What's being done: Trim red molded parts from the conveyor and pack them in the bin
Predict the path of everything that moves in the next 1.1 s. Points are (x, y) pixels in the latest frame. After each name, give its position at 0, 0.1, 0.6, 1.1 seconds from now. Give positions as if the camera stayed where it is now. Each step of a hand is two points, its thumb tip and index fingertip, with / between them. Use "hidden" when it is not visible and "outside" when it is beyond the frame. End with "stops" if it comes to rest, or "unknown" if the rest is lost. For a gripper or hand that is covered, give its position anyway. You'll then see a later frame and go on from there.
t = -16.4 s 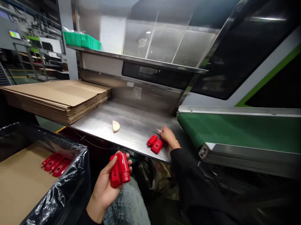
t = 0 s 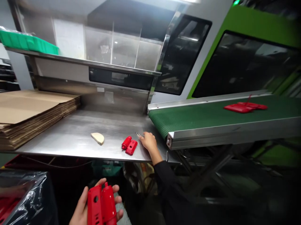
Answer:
red molded plastic housing: hidden (109, 210) (128, 209) (119, 211)
orange heat gun: (163, 176) (163, 176) (163, 176) (170, 185)
right hand: (141, 136)/(144, 134) (139, 136)/(142, 134) (169, 191)/(170, 187) (158, 174)/(161, 168)

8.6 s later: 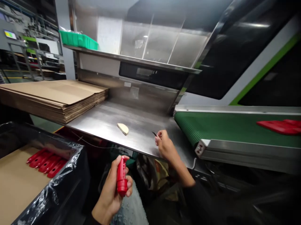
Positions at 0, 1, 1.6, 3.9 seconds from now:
red molded plastic housing: (122, 177) (127, 209) (128, 209) (130, 194)
slim metal trimming knife: (159, 138) hidden hidden (154, 192)
left hand: (120, 157)/(128, 159) (130, 171)/(136, 172) (130, 170)/(138, 173) (135, 165)/(136, 163)
right hand: (154, 139)/(154, 138) outside/(140, 202) outside/(142, 199) (151, 201)/(148, 174)

